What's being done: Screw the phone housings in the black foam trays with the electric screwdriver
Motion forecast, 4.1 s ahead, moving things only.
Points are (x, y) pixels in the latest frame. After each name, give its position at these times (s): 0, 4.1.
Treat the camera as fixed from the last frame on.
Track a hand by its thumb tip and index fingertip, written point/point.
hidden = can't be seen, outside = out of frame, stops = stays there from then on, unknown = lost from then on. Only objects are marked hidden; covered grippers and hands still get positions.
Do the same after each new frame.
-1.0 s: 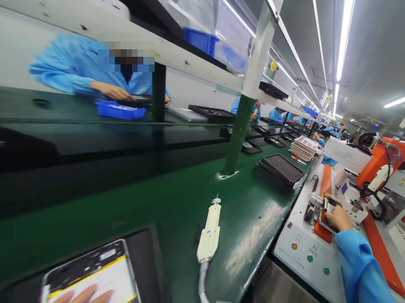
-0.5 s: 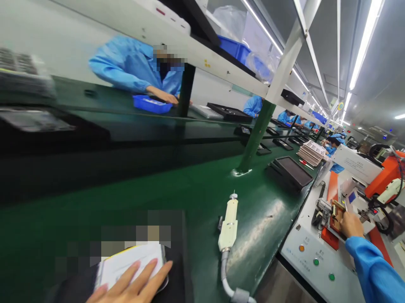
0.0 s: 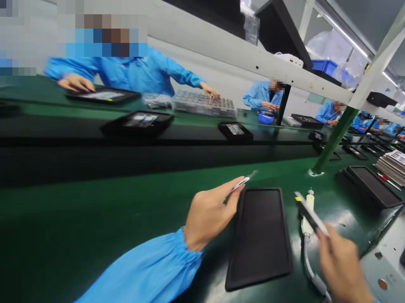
phone housing with yellow tab: (312, 215) (258, 240)
left hand: (242, 186)/(247, 179) (241, 254)/(249, 233)
right hand: (324, 238)/(319, 229) (345, 250)/(344, 230)

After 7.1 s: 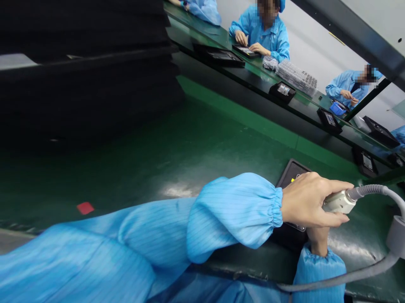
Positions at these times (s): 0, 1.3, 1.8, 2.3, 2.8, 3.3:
white electric screwdriver: (335, 203) (343, 213) (341, 210) (338, 218) (337, 222) (341, 212)
phone housing with yellow tab: (297, 224) (297, 224) (297, 224) (297, 224) (297, 224) (307, 203)
left hand: (347, 221)/(355, 190) (361, 234)/(365, 204) (350, 227)/(362, 200) (332, 201)/(337, 173) (263, 175)/(266, 171) (298, 187)/(300, 172)

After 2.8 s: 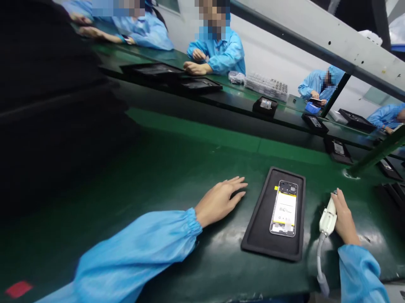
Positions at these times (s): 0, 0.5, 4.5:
left hand: (243, 192)/(248, 186) (282, 194)/(283, 178) unknown
right hand: (335, 209)/(332, 195) (346, 217)/(345, 205) outside

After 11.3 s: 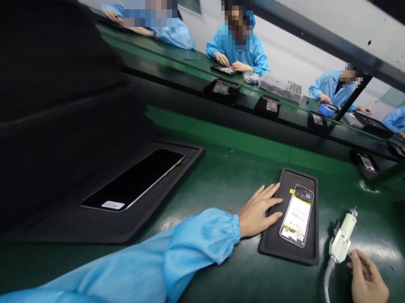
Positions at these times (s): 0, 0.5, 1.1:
phone housing with yellow tab: (297, 215) (299, 215) (300, 206)
left hand: (279, 215)/(283, 201) (296, 200)/(301, 186) (302, 202)/(304, 177)
right hand: (353, 251)/(356, 253) (353, 252)/(353, 251) (353, 255)/(347, 251)

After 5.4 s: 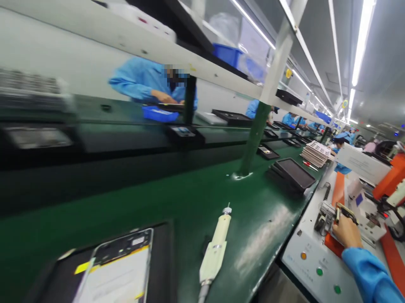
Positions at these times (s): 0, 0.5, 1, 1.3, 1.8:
phone housing with yellow tab: (342, 222) (302, 240) (204, 282) outside outside
phone housing with yellow tab: (116, 274) outside (120, 282) (43, 267) (209, 273)

